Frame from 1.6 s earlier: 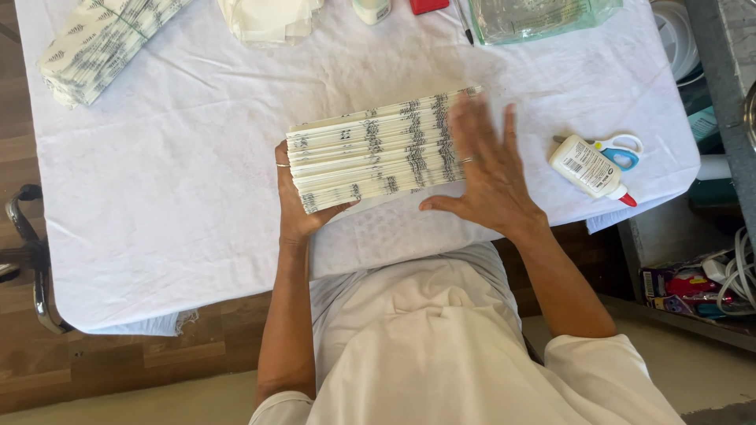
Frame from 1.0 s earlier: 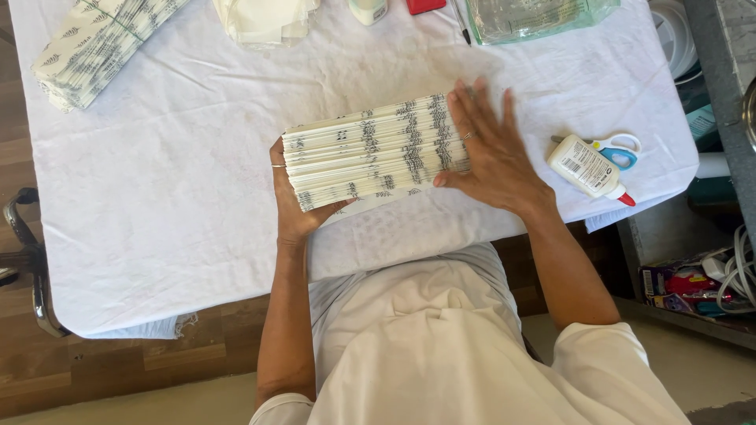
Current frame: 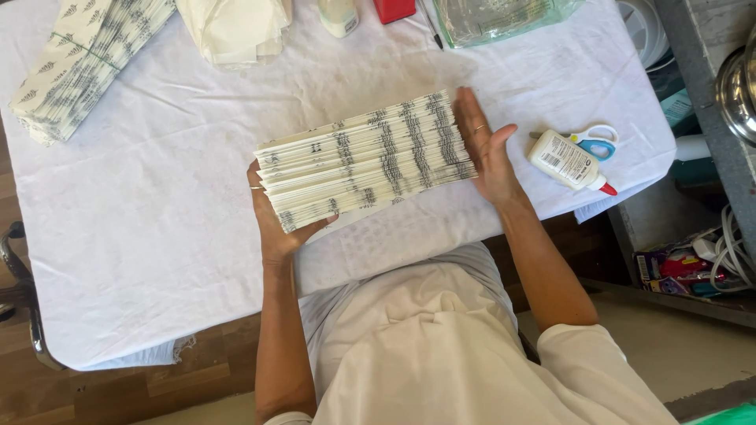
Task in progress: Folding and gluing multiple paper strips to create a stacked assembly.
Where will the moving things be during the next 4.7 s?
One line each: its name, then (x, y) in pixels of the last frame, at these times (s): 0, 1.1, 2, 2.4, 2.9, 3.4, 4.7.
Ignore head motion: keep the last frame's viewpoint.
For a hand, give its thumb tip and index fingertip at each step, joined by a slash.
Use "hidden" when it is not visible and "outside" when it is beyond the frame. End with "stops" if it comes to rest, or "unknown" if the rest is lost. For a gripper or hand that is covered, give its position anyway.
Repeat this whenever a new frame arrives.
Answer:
left hand: (347, 212)/(277, 151) (344, 220)/(271, 152) (347, 208)/(283, 155) (344, 204)/(278, 153) (342, 208)/(269, 147) (341, 208)/(261, 145) (344, 205)/(270, 145)
right hand: (517, 131)/(468, 88) (468, 142)/(453, 139) (500, 124)/(468, 79) (506, 111)/(463, 91) (468, 134)/(465, 134) (471, 138)/(464, 136) (470, 151)/(470, 142)

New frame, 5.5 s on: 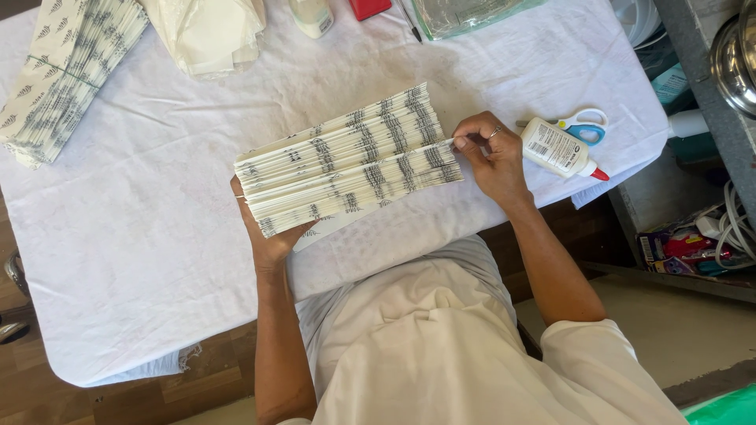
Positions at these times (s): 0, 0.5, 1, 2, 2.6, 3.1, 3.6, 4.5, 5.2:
stack of printed paper sleeves: (347, 162) (345, 161) (345, 160) (345, 161) (345, 161) (336, 175) (342, 173) (344, 178) (357, 191)
left hand: (326, 210)/(240, 154) (327, 210)/(236, 154) (327, 210)/(233, 153) (320, 213)/(252, 163) (320, 211)/(256, 169) (317, 210)/(264, 172) (327, 218)/(265, 174) (317, 202)/(269, 177) (388, 219)/(326, 139)
right hand: (458, 133)/(455, 138) (455, 137)/(449, 141) (452, 170)/(446, 124) (493, 134)/(458, 83) (452, 93)/(434, 48) (373, 184)/(367, 92) (315, 244)/(298, 138) (382, 206)/(364, 134) (402, 163)/(382, 165)

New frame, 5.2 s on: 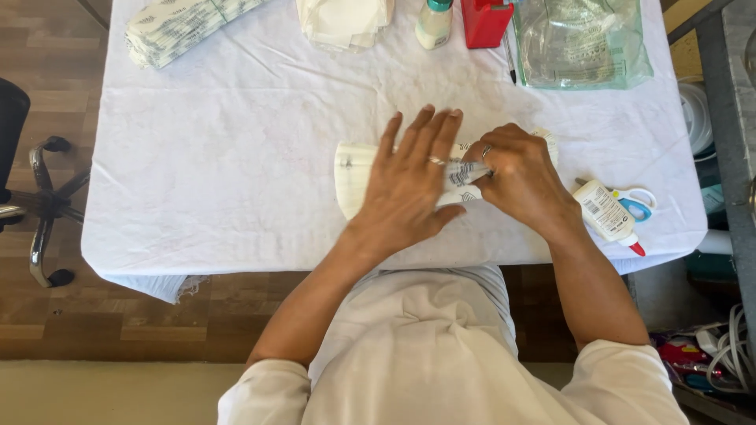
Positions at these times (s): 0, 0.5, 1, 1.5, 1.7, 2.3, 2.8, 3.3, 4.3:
stack of printed paper sleeves: (443, 175) (485, 126) (474, 124) (480, 114) (479, 113) (475, 137) (475, 155) (486, 126) (470, 126)
left hand: (461, 209)/(452, 116) (454, 146)/(442, 146) (443, 161)/(443, 143) (463, 170)/(450, 102) (462, 175)/(449, 107) (450, 172)/(453, 140) (453, 168)/(455, 148) (478, 161)/(470, 137) (458, 154)/(461, 144)
right hand: (485, 168)/(470, 162) (537, 178)/(707, 42) (458, 175)/(480, 135) (459, 170)/(466, 124) (468, 177)/(484, 123) (486, 147)/(504, 133) (480, 171)/(492, 145) (475, 144)/(497, 139) (465, 166)/(481, 139)

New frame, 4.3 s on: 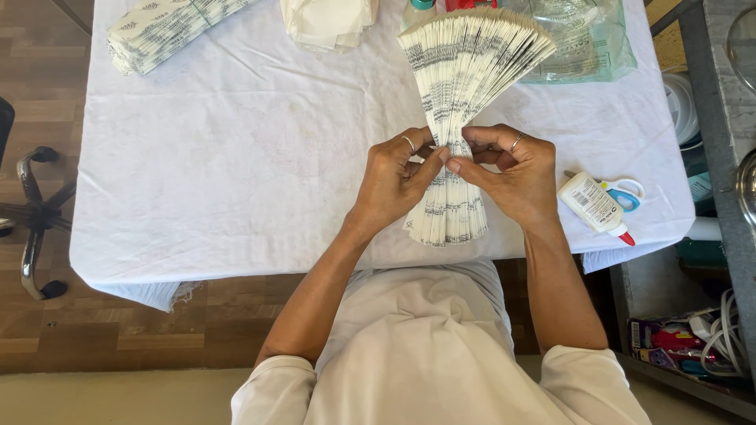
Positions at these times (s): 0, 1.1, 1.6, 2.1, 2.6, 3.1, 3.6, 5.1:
stack of printed paper sleeves: (455, 124) (455, 122) (453, 121) (410, 104) (454, 102) (505, 81) (466, 87) (470, 77)
left hand: (444, 152)/(447, 142) (445, 147)/(444, 134) (432, 142)/(437, 138) (383, 115)/(391, 120) (446, 137)/(438, 104) (452, 130)/(460, 100) (461, 143)/(415, 49) (467, 142)/(415, 37)
right hand: (452, 164)/(466, 137) (460, 147)/(468, 131) (446, 155)/(460, 132) (551, 128)/(571, 97) (476, 126)/(496, 86) (452, 140)/(493, 96) (446, 156)/(459, 104) (548, 23)/(558, 22)

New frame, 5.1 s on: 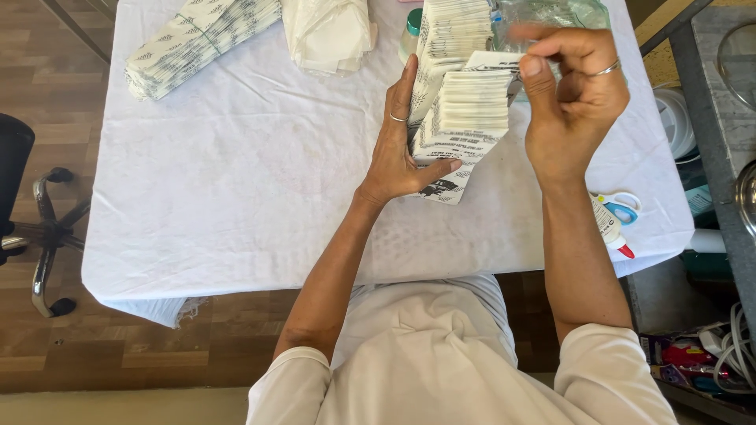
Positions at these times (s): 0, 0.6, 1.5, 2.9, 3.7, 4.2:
stack of printed paper sleeves: (461, 100) (457, 104) (445, 105) (460, 105) (456, 103) (450, 103)
left hand: (462, 160)/(410, 64) (461, 157)/(406, 60) (457, 160)/(401, 77) (455, 150)/(400, 80) stops
right hand: (529, 53)/(538, 51) (528, 71)/(530, 56) (438, 180)/(443, 125) (450, 143)/(448, 138) (446, 171)/(488, 102) (446, 166)/(442, 138)

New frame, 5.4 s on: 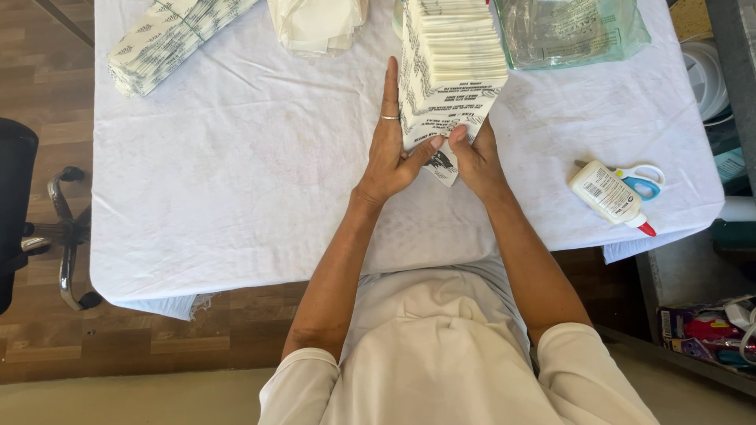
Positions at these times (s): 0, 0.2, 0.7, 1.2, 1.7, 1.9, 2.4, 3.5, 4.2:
stack of printed paper sleeves: (449, 80) (446, 80) (450, 132) (434, 175) (421, 200) (423, 203) (460, 161) (460, 157) (467, 179)
left hand: (443, 133)/(389, 63) (433, 123)/(404, 71) (433, 151)/(425, 114) (427, 182)/(411, 142) (389, 129)/(367, 110) (388, 128)/(365, 114) (368, 193)/(336, 116) (392, 188)/(398, 134) (388, 204)/(382, 161)
right hand: (457, 125)/(449, 94) (448, 113)/(461, 85) (447, 149)/(464, 137) (439, 181)/(453, 166) (434, 202)/(438, 184) (434, 203)/(437, 184) (469, 163)/(471, 155) (454, 212)/(449, 103) (505, 188)/(502, 156)

